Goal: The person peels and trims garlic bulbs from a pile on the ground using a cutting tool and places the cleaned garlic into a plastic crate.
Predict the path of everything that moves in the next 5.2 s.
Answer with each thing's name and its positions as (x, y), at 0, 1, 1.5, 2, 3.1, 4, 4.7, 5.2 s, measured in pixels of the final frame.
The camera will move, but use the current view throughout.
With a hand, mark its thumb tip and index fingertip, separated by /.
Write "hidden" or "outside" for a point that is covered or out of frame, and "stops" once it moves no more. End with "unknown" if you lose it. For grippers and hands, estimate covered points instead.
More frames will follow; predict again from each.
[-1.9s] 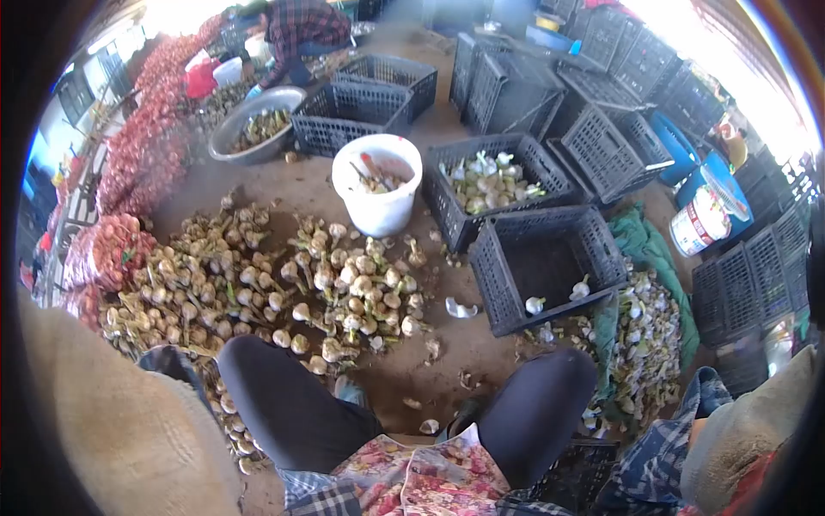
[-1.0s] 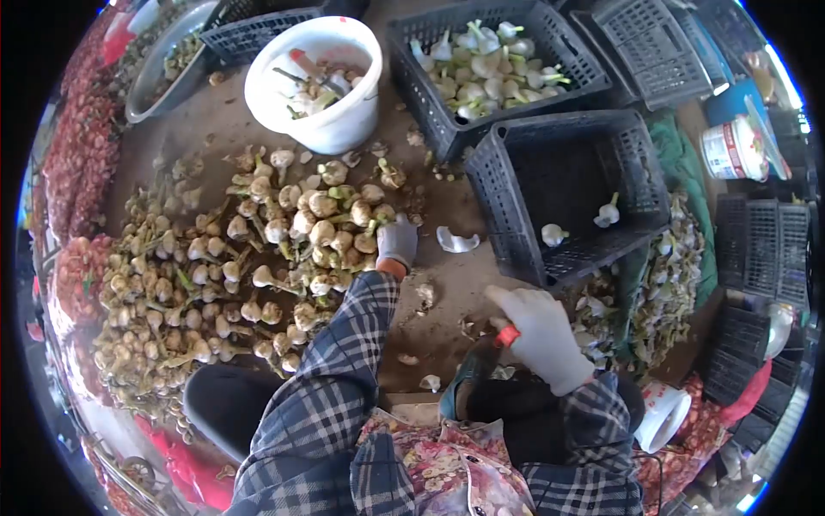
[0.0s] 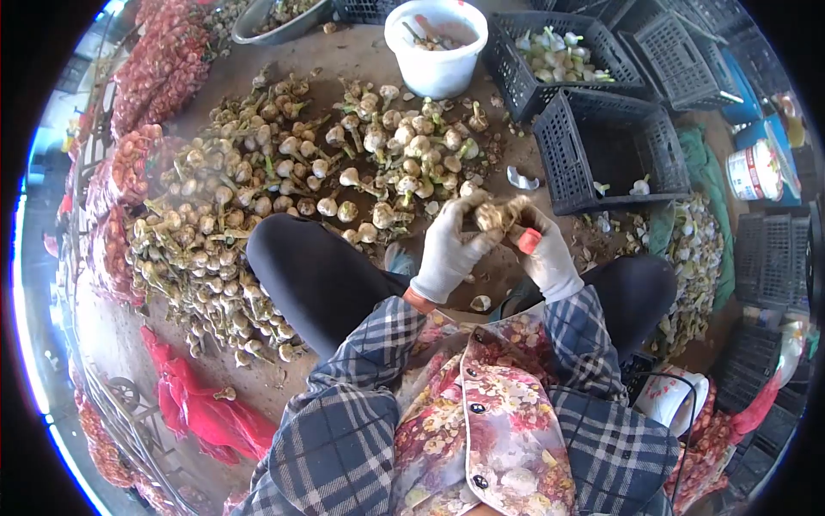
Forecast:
red-handled knife: (525, 237) (550, 211) (549, 225) (507, 257) (540, 156) (560, 201) (552, 197) (522, 225)
garlic bulb: (490, 217) (515, 205) (521, 208) hidden hidden hidden hidden hidden
garlic bulb: (470, 191) (470, 191) (470, 191) (470, 191) (509, 164) (518, 193) (513, 203) (502, 214)
left hand: (500, 234)/(480, 196) (517, 217)/(515, 186) (511, 205)/(514, 193) (457, 169)/(457, 175) (517, 172)/(502, 119) (502, 160)/(533, 189) (509, 194)/(505, 175) (508, 203)/(508, 192)
right hand: (512, 217)/(505, 208) (541, 200)/(538, 190) (552, 222)/(550, 209) (512, 258)/(505, 249) (531, 138)/(524, 139) (555, 195)/(546, 184) (544, 189)/(539, 174) (528, 213)/(528, 210)

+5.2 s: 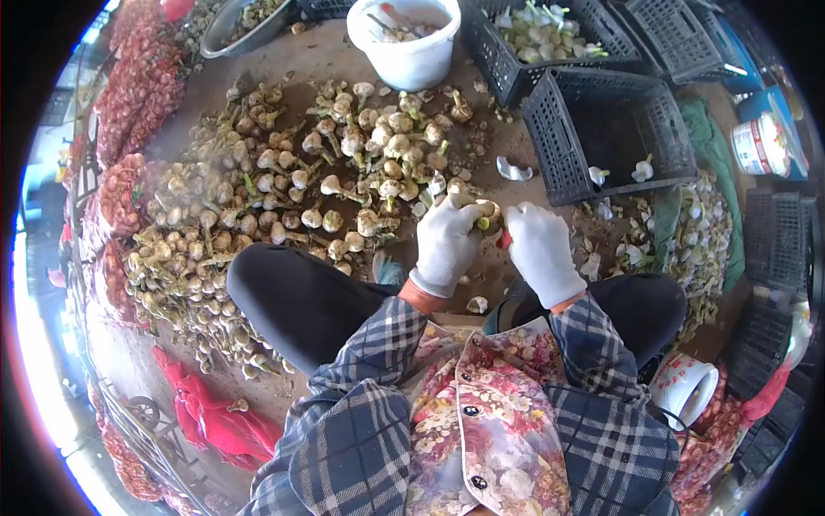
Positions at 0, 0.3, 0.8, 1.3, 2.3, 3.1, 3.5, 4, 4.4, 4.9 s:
red-handled knife: (505, 239) (528, 272) (506, 179) (493, 198) (503, 165) (549, 236) (542, 237) (543, 233) (546, 229) (538, 218)
garlic bulb: (487, 219) (471, 200) (473, 178) (628, 135) (582, 139) stops
garlic bulb: hidden hidden hidden (456, 183) (468, 167) (493, 204) (493, 213) (496, 216) (502, 222) (496, 212)
left hand: (485, 218)/(484, 206) (446, 201)/(452, 182) (453, 163)/(455, 168) (594, 89)/(585, 82) (488, 185)/(448, 140) (503, 220)/(501, 193) (490, 218)/(503, 199) (516, 230)/(507, 206) (476, 197)/(524, 223) (505, 222)/(492, 194)
right hand: (511, 224)/(511, 221) (525, 265)/(523, 261) (493, 173)/(498, 161) (489, 192)/(495, 187) (488, 149)/(479, 146) (548, 229)/(533, 203) (536, 223)/(523, 206) (540, 211)/(528, 194) (531, 221)/(521, 200) (534, 209)/(528, 186)

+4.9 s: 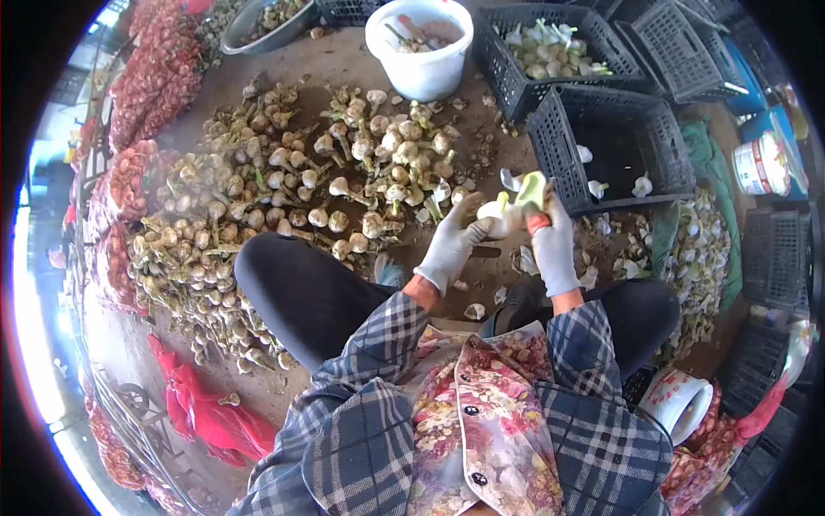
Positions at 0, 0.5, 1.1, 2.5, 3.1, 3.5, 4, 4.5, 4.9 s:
red-handled knife: (536, 222) (541, 210) (552, 214) (513, 216) (531, 239) (518, 234) (519, 220) (549, 216) (578, 232)
garlic bulb: (498, 217) (499, 217) (474, 199) (632, 146) stops
garlic bulb: hidden hidden hidden (488, 221) (496, 220) (487, 218) (489, 217) (503, 241) (459, 195)
left hand: (505, 222)/(494, 198) (487, 212)/(483, 193) (452, 191)/(462, 185) (492, 234)/(471, 187) (479, 218)/(493, 212) (493, 231)/(482, 205) (481, 226)/(475, 211) (491, 207)/(504, 206) (430, 187)/(456, 180)
right hand: (533, 214)/(528, 192) (529, 199)/(522, 185) (542, 188)/(539, 180) (502, 201)/(495, 188) (522, 229)/(509, 212) (515, 223)/(505, 204) (515, 203)/(516, 197) (537, 197)/(535, 190) (559, 215)/(551, 193)

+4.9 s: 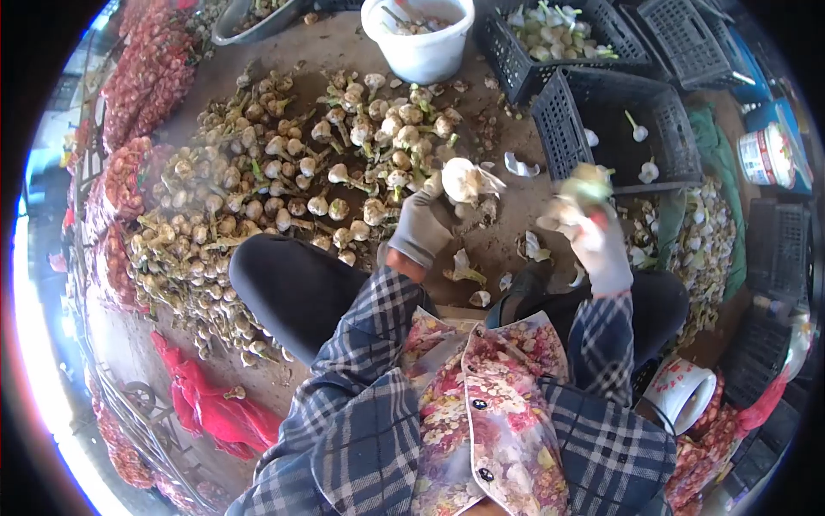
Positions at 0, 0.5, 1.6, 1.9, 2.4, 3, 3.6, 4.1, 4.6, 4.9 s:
red-handled knife: (589, 222) (578, 194) (473, 157) (464, 139) (499, 174) (535, 209) (530, 201) (555, 171) (520, 243) (529, 217)
garlic bulb: (462, 179) (472, 183) (677, 142) (640, 150) stops
garlic bulb: (445, 157) (445, 157) (445, 157) (448, 148) (470, 179) (485, 193) (491, 188) (538, 245) (505, 238) (500, 202)
left hand: (433, 174)/(461, 166) (445, 174)/(455, 172) (619, 108)/(601, 70) (435, 148)/(427, 139) (479, 192)/(451, 144) (504, 219)/(487, 173) (501, 202)/(486, 179) (532, 266)/(548, 216) (494, 238)/(506, 207) (487, 197)/(485, 160)
right hand: (570, 204)/(561, 180) (571, 170)/(559, 152) (466, 154)/(470, 145) (460, 139)/(453, 134) (488, 157)/(480, 152) (529, 202)/(517, 180) (519, 192)/(514, 170) (546, 166)/(540, 160) (522, 234)/(518, 230) (520, 212)/(519, 211)

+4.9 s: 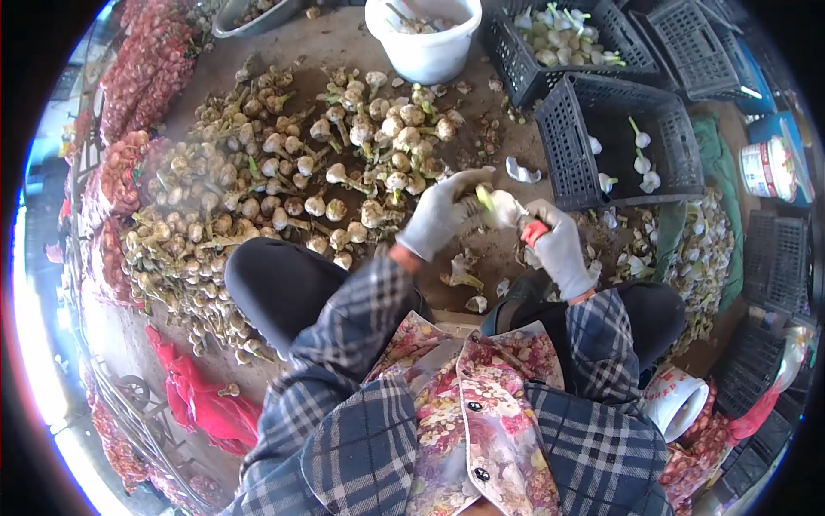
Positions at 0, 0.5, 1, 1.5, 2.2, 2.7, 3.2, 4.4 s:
red-handled knife: (531, 231) (594, 215) (476, 181) (488, 140) (520, 205) (526, 205) (527, 195) (515, 242)
garlic bulb: (500, 208) (499, 199) (624, 175) (641, 124) stops
garlic bulb: (446, 129) (446, 129) (446, 129) (464, 134) (483, 194) (481, 205) (493, 214) (463, 184)
left hand: (489, 209)/(489, 171) (484, 164)/(500, 170) (579, 121)/(570, 102) (465, 149)/(440, 128) (497, 217)/(457, 161) (454, 177)/(496, 203) (483, 217)/(489, 187) (445, 185)/(452, 167)
right hand: (523, 226)/(521, 224) (578, 192)/(563, 181) (470, 174)/(473, 158) (473, 133)/(463, 129) (504, 199)/(496, 183) (520, 200)/(505, 180) (518, 181)/(513, 168) (508, 241)/(497, 222)

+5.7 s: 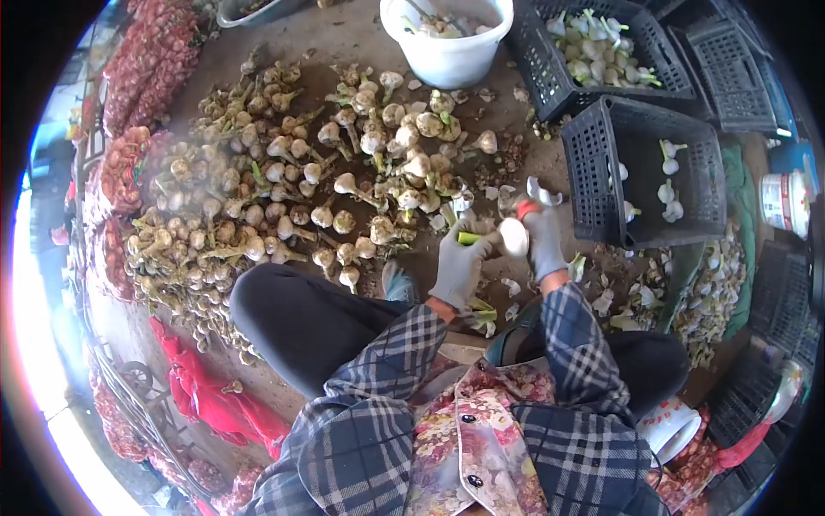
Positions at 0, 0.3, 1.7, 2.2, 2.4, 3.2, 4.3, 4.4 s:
red-handled knife: (526, 209) (496, 185) (555, 269) (562, 296) (565, 293) (541, 273) (522, 283) (513, 290)
garlic bulb: (511, 236) (654, 200) (635, 164) stops
garlic bulb: (486, 142) (486, 142) (511, 239) (512, 262) (512, 252) (508, 249) (495, 252) (496, 263)
left hand: (502, 241)/(495, 235) (644, 174)/(635, 154) (528, 287)/(512, 228) (512, 297)/(518, 253) (512, 294)/(516, 247) (518, 285)/(506, 244) (494, 272)/(492, 262) (494, 286)/(493, 277)
right hand: (520, 215)/(514, 220) (496, 182)/(502, 158) (548, 258)/(538, 238) (549, 281)/(544, 254) (545, 277)/(541, 240) (540, 263)/(531, 249) (524, 271)/(523, 256) (524, 276)/(522, 272)

